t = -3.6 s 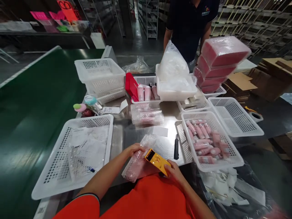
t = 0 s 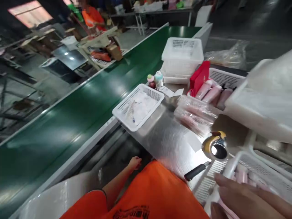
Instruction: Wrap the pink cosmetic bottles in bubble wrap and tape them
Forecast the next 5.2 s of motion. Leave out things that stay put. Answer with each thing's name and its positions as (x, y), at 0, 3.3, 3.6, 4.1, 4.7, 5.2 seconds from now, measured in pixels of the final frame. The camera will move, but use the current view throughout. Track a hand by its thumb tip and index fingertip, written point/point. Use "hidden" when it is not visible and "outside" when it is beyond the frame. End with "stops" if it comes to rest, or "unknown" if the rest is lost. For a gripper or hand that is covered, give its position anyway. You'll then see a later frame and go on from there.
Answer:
long bubble wrap sheet: (59, 198) (154, 143) (157, 143) (156, 142) (159, 142) (157, 146)

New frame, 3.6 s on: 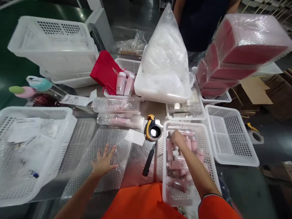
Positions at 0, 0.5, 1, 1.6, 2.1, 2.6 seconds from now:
bunch of pink cosmetic bottles: (171, 148) (171, 148) (174, 148) (174, 144) (104, 155) (93, 158)
long bubble wrap sheet: (100, 161) (99, 162) (101, 160) (100, 166) (98, 173) (89, 191)
left hand: (116, 162)/(114, 146) (116, 162)/(113, 146) (116, 162)/(114, 146) (115, 162)/(112, 145) (100, 165)/(102, 154) (96, 168)/(83, 160)
right hand: (175, 139)/(175, 133) (180, 147)/(178, 139) (168, 149)/(173, 141) (170, 146)/(177, 136) (115, 162)/(107, 148) (97, 162)/(94, 154)

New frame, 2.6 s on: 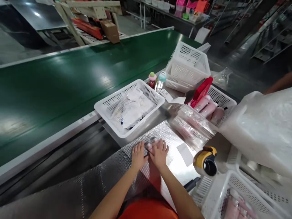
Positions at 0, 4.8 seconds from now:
bunch of pink cosmetic bottles: (152, 147) (150, 153)
long bubble wrap sheet: (132, 167) (124, 180)
left hand: (145, 154)/(144, 141) (151, 145)/(153, 149)
right hand: (150, 151)/(152, 144) (153, 157)/(152, 148)

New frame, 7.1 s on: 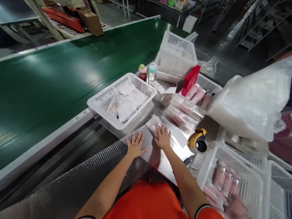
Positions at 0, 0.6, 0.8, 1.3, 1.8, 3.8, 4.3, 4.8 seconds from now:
yellow tape dispenser: (198, 141) (198, 141) (198, 141) (198, 141) (198, 141) (198, 141) (199, 142) (184, 147)
black utility knife: (188, 161) (188, 166) (171, 148) (145, 138) (183, 157) (186, 164) stops
long bubble wrap sheet: (119, 161) (119, 159) (118, 159) (111, 166) (114, 164) hidden hidden hidden
left hand: (146, 148)/(143, 135) (146, 147)/(142, 134) (145, 146)/(141, 132) (144, 146)/(139, 131) (146, 146)/(139, 132) (153, 140)/(156, 127) (153, 137)/(155, 128) (151, 137)/(155, 129)
right hand: (156, 138)/(157, 127) (188, 167)/(190, 165) (172, 154)/(171, 147) (149, 139)/(148, 136) (185, 166)/(188, 159) (157, 142)/(159, 131) (193, 144)/(194, 144) (189, 150)/(184, 155)

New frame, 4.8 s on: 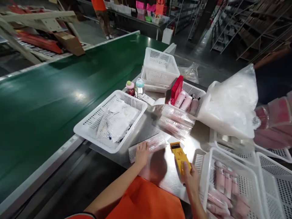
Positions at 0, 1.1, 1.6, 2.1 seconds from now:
yellow tape dispenser: (181, 158) (155, 166) (156, 168) (157, 161)
right hand: (185, 162)/(182, 166) (158, 162)/(159, 171) (160, 169)/(158, 176) (161, 166)/(161, 171)

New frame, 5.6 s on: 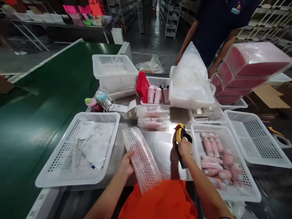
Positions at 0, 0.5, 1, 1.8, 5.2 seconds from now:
bunch of pink cosmetic bottles: hidden (153, 158) (158, 128) (153, 107) (152, 108)
right hand: (180, 143)/(181, 142) (150, 151)/(150, 143) (158, 130)/(159, 120) (151, 114)/(149, 103) unknown

